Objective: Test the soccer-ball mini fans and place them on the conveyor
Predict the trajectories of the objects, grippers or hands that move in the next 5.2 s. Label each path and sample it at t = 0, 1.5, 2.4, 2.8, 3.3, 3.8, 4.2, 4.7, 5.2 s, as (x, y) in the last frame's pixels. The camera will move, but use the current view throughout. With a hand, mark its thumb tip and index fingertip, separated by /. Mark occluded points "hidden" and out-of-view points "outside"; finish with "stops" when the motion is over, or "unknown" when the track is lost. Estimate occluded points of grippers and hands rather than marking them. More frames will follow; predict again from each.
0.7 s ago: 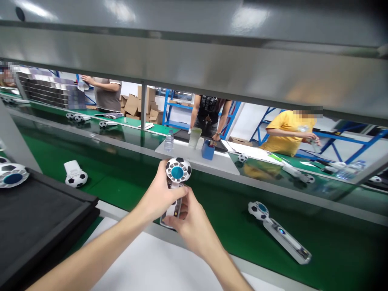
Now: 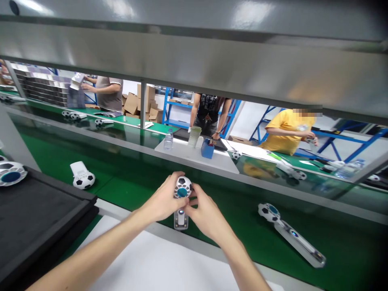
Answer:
soccer-ball mini fan: (182, 203) (195, 212) (203, 205) stops
soccer-ball mini fan: (82, 175) (82, 175) (109, 182) (121, 188) (155, 204) (166, 187) (167, 197) stops
left hand: (187, 199)/(185, 174) (183, 212)/(188, 193) (144, 186)/(140, 183) unknown

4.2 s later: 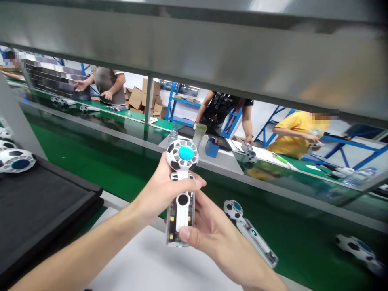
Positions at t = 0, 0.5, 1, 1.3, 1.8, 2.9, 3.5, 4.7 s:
soccer-ball mini fan: (181, 194) (176, 192) (176, 195) (178, 196) (180, 199) (180, 203) (181, 203) (183, 207)
left hand: (205, 180)/(188, 160) (199, 177)/(186, 162) (196, 175)/(182, 161) (196, 175)/(184, 164) (197, 174)/(184, 165) (196, 177)/(184, 172) (197, 178)/(184, 169) (189, 180)/(179, 174)
right hand: (181, 222)/(176, 181) (166, 224)/(166, 193) (170, 227)/(168, 189) (169, 229)/(168, 191) (177, 214)/(170, 188) (178, 226)/(167, 197) (176, 221)/(171, 189) (181, 223)/(168, 204)

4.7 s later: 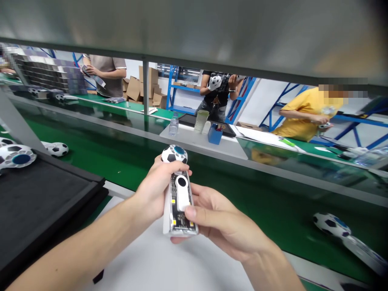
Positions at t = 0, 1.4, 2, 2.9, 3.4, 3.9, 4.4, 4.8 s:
soccer-ball mini fan: (180, 191) (180, 188) (205, 175) (222, 163) (231, 164) (237, 164) (232, 162) (230, 164)
right hand: (180, 207)/(167, 190) (195, 184)/(186, 203) (226, 168)/(200, 188) (230, 166)/(222, 152) (231, 170)/(226, 153) (238, 173)/(229, 151) (231, 176)/(229, 147) (224, 179)/(228, 148)

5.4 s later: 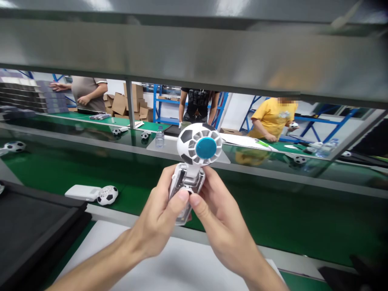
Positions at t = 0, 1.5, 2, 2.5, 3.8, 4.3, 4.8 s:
soccer-ball mini fan: (191, 174) (182, 182) (184, 185) (184, 175) (180, 187) (173, 178) (179, 191)
soccer-ball mini fan: (92, 194) (92, 194) (92, 194) (92, 194) (92, 194) (92, 194) (211, 199)
left hand: (186, 186)/(191, 171) (188, 180)/(188, 176) (183, 176)/(188, 174) (177, 189)/(179, 169) (180, 174)/(188, 183) (171, 167)/(183, 188) (190, 192)/(183, 179)
right hand: (191, 188)/(187, 163) (176, 211)/(176, 175) (185, 189)/(181, 177) (187, 188)/(184, 163) (182, 190)/(174, 180) (188, 181)/(177, 177) (211, 202)/(208, 184)

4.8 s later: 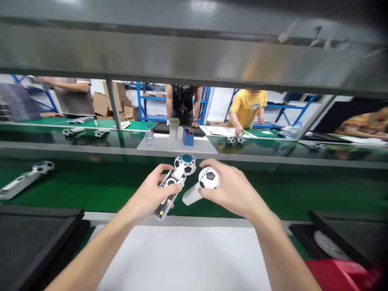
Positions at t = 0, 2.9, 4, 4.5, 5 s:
soccer-ball mini fan: (175, 184) outside hidden outside outside
soccer-ball mini fan: (201, 185) outside hidden hidden outside
left hand: (184, 184)/(177, 174) outside unknown
right hand: (203, 190)/(199, 174) outside unknown

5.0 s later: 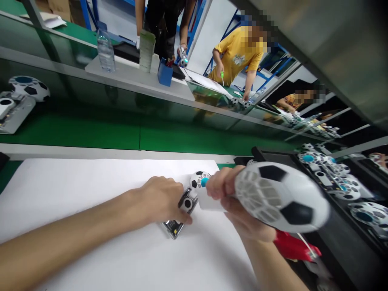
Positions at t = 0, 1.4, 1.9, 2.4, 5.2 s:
soccer-ball mini fan: (186, 204) (144, 70) (126, 65) (156, 65) hidden
soccer-ball mini fan: (258, 196) (271, 76) (210, 84) hidden (201, 49)
left hand: (196, 217)/(175, 209) (151, 42)/(159, 56) (125, 38)/(139, 49) (161, 36)/(165, 40) unknown
right hand: (224, 199)/(234, 195) (242, 56)/(246, 58) (213, 58)/(207, 55) unknown

